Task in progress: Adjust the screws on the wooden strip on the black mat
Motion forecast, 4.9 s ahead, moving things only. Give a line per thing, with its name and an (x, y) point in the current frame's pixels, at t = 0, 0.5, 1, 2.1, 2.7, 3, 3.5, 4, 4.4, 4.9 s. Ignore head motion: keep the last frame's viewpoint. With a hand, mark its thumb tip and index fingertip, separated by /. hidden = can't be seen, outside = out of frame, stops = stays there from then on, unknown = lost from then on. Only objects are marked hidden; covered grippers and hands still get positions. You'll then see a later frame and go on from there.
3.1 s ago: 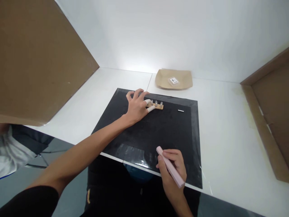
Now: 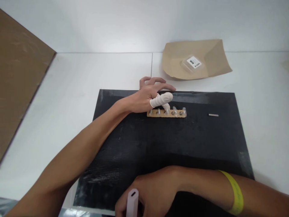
pink pen-shaped tool: hidden hidden (134, 213) outside outside outside (164, 207) outside outside outside
left hand: (175, 94)/(179, 96) (177, 99)/(168, 110) (155, 67)/(167, 96) (144, 56)/(154, 72) (89, 58)/(125, 51) (75, 56)/(120, 47) (96, 48)/(140, 56) (181, 118)/(180, 97) (179, 119)/(175, 110) (177, 119)/(174, 114)

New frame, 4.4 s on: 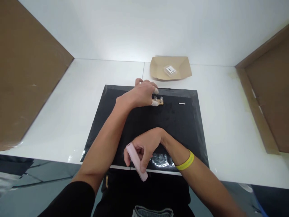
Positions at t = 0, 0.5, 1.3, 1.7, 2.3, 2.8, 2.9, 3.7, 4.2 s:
pink pen-shaped tool: (137, 162) (136, 161) (136, 162) (136, 162) (137, 163) (139, 166) (140, 172) (140, 166) (151, 150)
small clear nail tip on metal stand: (161, 99) (161, 99) (161, 99) (162, 99) (145, 108) (131, 116) (127, 118) (132, 114) (133, 114)
left hand: (158, 104)/(156, 99) (157, 104)/(155, 101) (161, 104)/(160, 99) (161, 102)/(160, 103) (159, 99)/(158, 102) (139, 114)/(138, 116) (121, 117)/(124, 119) (130, 121)/(129, 114) (133, 117)/(133, 115)
right hand: (144, 179)/(128, 166) (142, 178)/(127, 166) (142, 178)/(125, 166) (144, 178)/(124, 166) (147, 181)/(125, 167) (148, 186)/(127, 171) (150, 190)/(129, 175) (147, 181)/(128, 168) (140, 157)/(145, 142)

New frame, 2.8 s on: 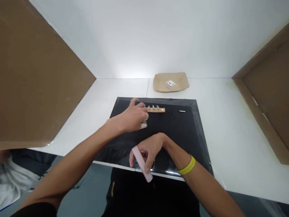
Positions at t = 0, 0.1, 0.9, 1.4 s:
pink pen-shaped tool: (142, 164) (143, 168) (144, 164) (153, 150)
left hand: (144, 120)/(143, 122) (129, 122)/(132, 124) (136, 126)/(136, 120) (139, 123)/(139, 121)
right hand: (149, 179)/(132, 169) (150, 182)/(133, 172) (149, 177)/(133, 167) (143, 154)/(148, 144)

